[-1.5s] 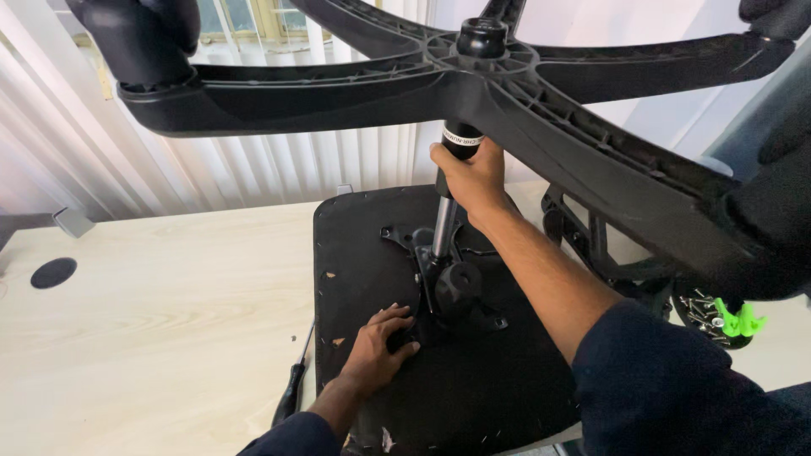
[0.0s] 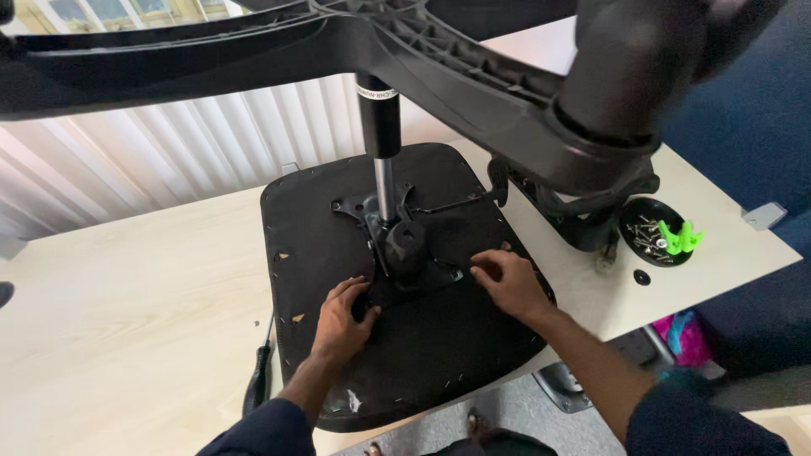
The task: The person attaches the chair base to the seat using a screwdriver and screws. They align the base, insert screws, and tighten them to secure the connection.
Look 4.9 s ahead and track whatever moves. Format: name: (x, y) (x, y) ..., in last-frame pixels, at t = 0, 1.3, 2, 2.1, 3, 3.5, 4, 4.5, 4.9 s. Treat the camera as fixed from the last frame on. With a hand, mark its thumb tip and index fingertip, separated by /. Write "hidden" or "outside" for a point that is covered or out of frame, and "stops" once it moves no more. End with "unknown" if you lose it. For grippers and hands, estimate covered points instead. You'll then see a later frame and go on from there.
black five-leg chair base with gas lift and mounting plate: (378, 108) (363, 139) (369, 142) (371, 143) (371, 137) (366, 141) (363, 141) (350, 145) (350, 141)
left hand: (376, 307)/(368, 282) (383, 315)/(374, 302) (382, 314)/(375, 299) (382, 315)/(375, 300) (377, 312)/(350, 304) stops

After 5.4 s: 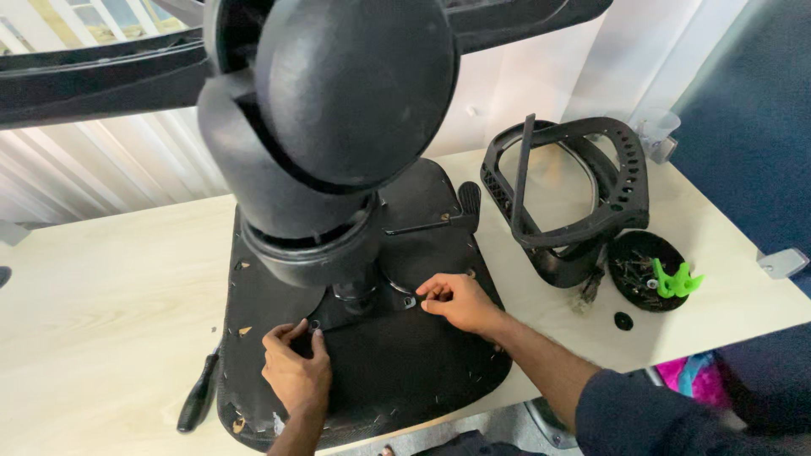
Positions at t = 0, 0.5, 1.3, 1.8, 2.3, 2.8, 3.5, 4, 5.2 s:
black five-leg chair base with gas lift and mounting plate: (319, 158) (326, 153) (322, 124) stops
small metal screw: hidden hidden hidden hidden hidden hidden hidden (425, 273) (407, 302)
small metal screw: hidden hidden hidden hidden hidden hidden hidden (437, 272) (417, 290)
left hand: (317, 332)/(290, 329) (322, 333)/(298, 317) (484, 288)/(477, 280) (679, 296)/(678, 294) (673, 299)/(670, 293) (695, 281)/(682, 276) (600, 227)/(597, 221) (427, 270)/(428, 268) (405, 294)/(412, 291)
right hand: (423, 305)/(420, 294) (422, 306)/(420, 296) (498, 304)/(499, 306) (669, 300)/(676, 291) (677, 298)/(674, 298) (686, 287)/(686, 287) (606, 233)/(598, 229) (442, 281)/(437, 271) (421, 299)/(423, 291)

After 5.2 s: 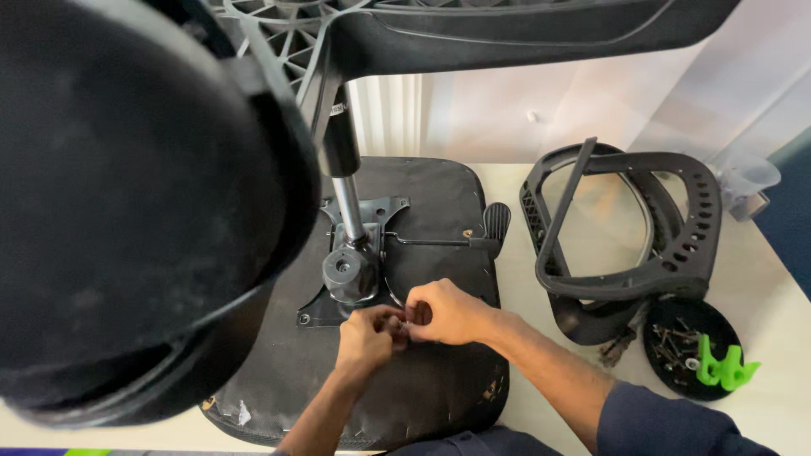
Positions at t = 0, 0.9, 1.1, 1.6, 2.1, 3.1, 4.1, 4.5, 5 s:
small metal screw: (398, 324) (309, 305) (302, 306) (305, 309) (314, 313) hidden hidden (312, 314) (312, 314)
small metal screw: (408, 317) (422, 287) (420, 289) (420, 292) (415, 269) (414, 205) (403, 200) stops
left hand: (397, 316)/(406, 314) (311, 311)/(307, 304) (306, 310)/(301, 303) (307, 310)/(303, 304) (315, 306)/(305, 308) (316, 311)/(310, 310) (355, 318)/(321, 284) (358, 315)/(319, 285) (358, 318)/(317, 290)
right hand: (409, 328)/(415, 319) (420, 291)/(428, 286) (419, 290)/(426, 287) (418, 294)/(426, 289) (417, 267)/(418, 265) (415, 203)/(414, 195) (403, 200)/(408, 199) stops

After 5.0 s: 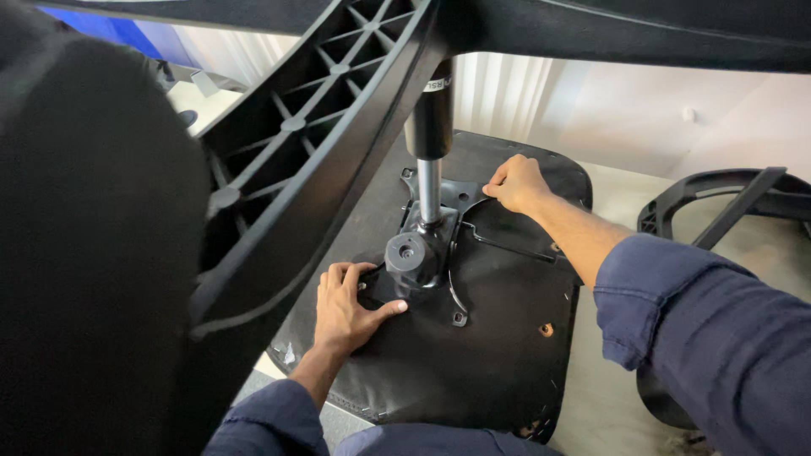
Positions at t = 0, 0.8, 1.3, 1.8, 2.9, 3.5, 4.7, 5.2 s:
small metal screw: (485, 191) (484, 192) (487, 194) (502, 199) stops
left hand: (403, 309)/(370, 268) (401, 307)/(366, 267) (401, 309)/(367, 270) (407, 314)/(368, 276) outside outside outside outside
right hand: (485, 191)/(492, 189) (487, 193)/(492, 190) (488, 193)/(499, 190) (528, 218)/(532, 220) outside outside outside outside

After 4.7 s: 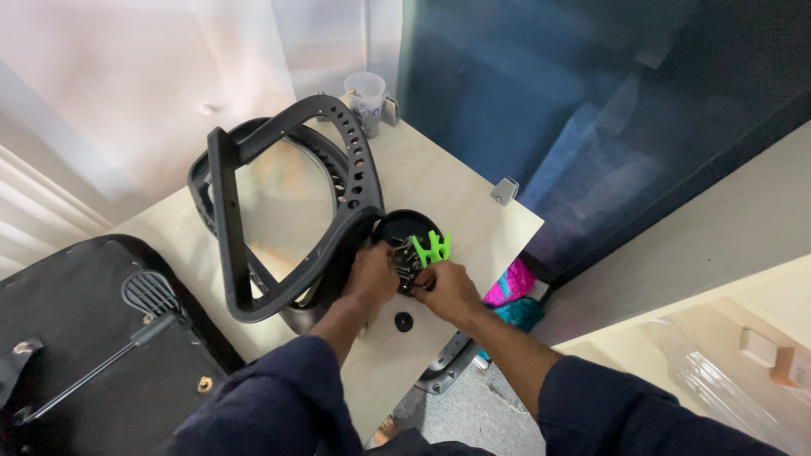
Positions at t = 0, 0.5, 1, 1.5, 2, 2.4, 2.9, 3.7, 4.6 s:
small metal screw: hidden (381, 329) (123, 440) outside outside outside outside outside outside
small metal screw: hidden (367, 338) (156, 452) outside outside outside outside hidden hidden
left hand: (388, 267)/(390, 257) (360, 339)/(365, 336) outside/(165, 450) outside outside outside outside outside outside
right hand: (417, 292)/(421, 284) (384, 340)/(383, 327) (133, 442)/(111, 436) outside outside outside outside outside outside

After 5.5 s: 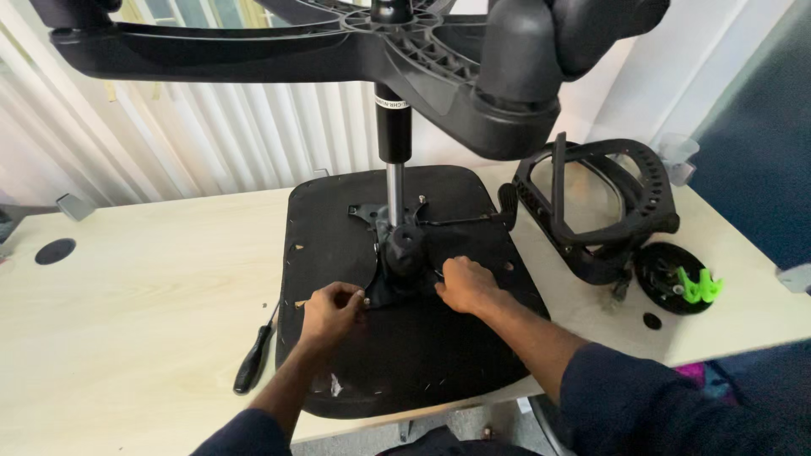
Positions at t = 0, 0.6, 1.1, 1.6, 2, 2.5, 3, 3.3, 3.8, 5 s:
small metal screw: hidden (350, 291) (352, 230) (354, 211) (358, 211) (357, 209) (353, 209) (355, 211) (356, 209) (347, 212)
left hand: (360, 292)/(360, 294) (350, 292)/(349, 289) (354, 228)/(355, 230) (355, 210)/(354, 210) (355, 212)/(354, 210) (355, 208)/(354, 209) (352, 209)/(352, 210) (353, 208)/(350, 208) (354, 207)/(348, 206) (334, 226)/(325, 229)
right hand: (438, 287)/(452, 282) (434, 273)/(437, 262) (435, 275)/(442, 261) (436, 276)/(446, 261) (436, 272)/(443, 263) (436, 272)/(444, 261) (445, 233)/(445, 235) (396, 208)/(402, 199) (387, 208)/(394, 208) (457, 238)/(460, 249)

